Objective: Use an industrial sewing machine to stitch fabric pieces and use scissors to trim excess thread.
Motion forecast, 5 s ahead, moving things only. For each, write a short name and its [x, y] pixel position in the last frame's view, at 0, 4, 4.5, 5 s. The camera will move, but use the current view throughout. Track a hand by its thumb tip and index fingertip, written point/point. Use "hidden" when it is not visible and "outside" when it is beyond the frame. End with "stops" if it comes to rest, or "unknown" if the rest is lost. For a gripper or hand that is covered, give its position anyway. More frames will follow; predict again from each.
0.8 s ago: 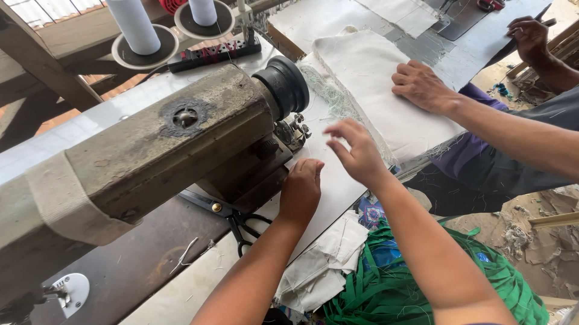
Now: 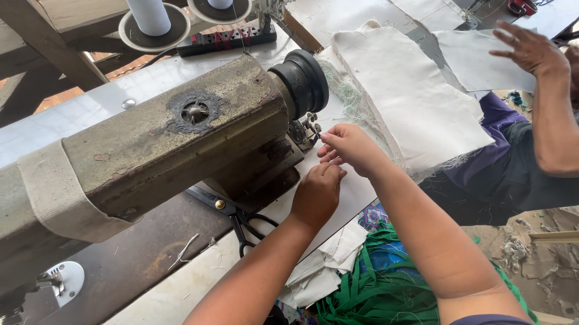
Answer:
right hand: [324, 134]/[323, 140] [327, 119]/[324, 117] [330, 113]/[328, 115] [312, 131]/[331, 126]

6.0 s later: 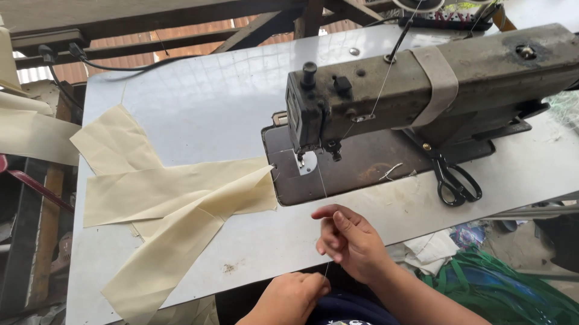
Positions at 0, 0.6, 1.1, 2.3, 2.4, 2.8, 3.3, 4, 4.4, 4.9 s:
black tailor's scissors with brass pivot: [436, 158] [436, 158] [448, 164] [409, 274] [411, 273] [427, 244] [421, 150] stops
white sewing thread: [326, 203] [323, 196] [305, 199] [333, 192] [336, 192] [274, 224] [299, 172] [307, 189] [313, 188] [331, 186]
left hand: [322, 291]/[318, 290] [355, 264]/[357, 267] [324, 254]/[327, 254] [376, 241]/[378, 250] [378, 241]/[378, 250] [299, 213]/[303, 217] [300, 162]/[301, 166] [297, 162]/[300, 163] [299, 157]/[300, 159] [300, 156]/[300, 151]
right hand: [337, 218]/[315, 216] [429, 215]/[424, 202] [472, 196]/[473, 183] [427, 302]/[424, 307] outside/[413, 299] [442, 288]/[440, 266] [397, 168]/[389, 149] [352, 161]/[343, 149] [319, 158]/[326, 159] [308, 155]/[320, 160]

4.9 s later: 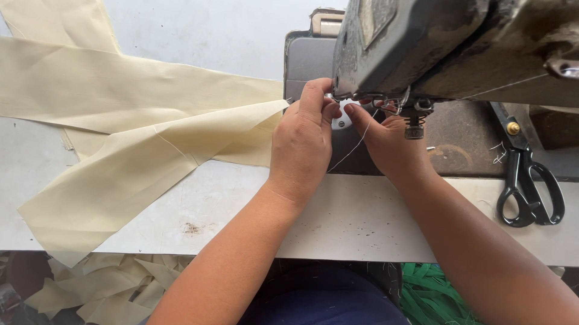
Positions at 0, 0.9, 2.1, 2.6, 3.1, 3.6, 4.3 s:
white sewing thread: [355, 146] [356, 171] [355, 171] [357, 170] [350, 168] [354, 173] [363, 174]
left hand: [330, 102]/[332, 94] [331, 101]/[331, 103] [332, 107]/[334, 112] [333, 102]/[335, 104] [338, 104]/[337, 106] [344, 204]/[358, 192] [320, 188]/[322, 174]
right hand: [343, 101]/[356, 112] [356, 97]/[364, 99] [350, 99]/[364, 104] [351, 92]/[361, 99] [347, 98]/[348, 101] [378, 152]/[375, 153] [349, 100]/[347, 92]

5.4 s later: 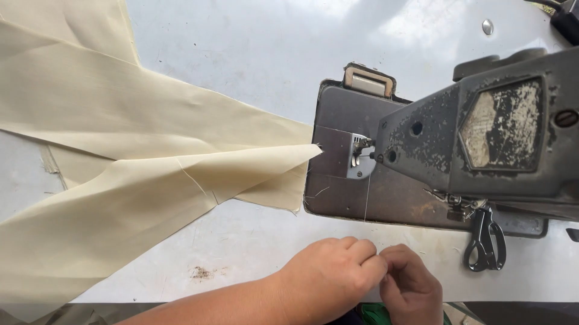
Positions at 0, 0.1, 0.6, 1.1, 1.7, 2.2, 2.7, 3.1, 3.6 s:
white sewing thread: [366, 206] [367, 209] [365, 206] [379, 178] [367, 161] [370, 161] [370, 159] [365, 151] hidden
left hand: [363, 272]/[366, 269] [366, 277]/[366, 276] [377, 274]/[374, 273] [324, 164]/[342, 173] [330, 154]/[343, 164] [332, 153]/[345, 165] [333, 152]/[346, 163] [338, 150]/[348, 163] [336, 144]/[350, 151]
right hand: [381, 270]/[380, 269] [384, 277]/[383, 278] [389, 278]/[385, 277] [407, 171]/[413, 193] [401, 158]/[396, 151] [399, 157]/[396, 151] [393, 159]/[390, 150] [382, 165]/[383, 155] [387, 196]/[381, 195]

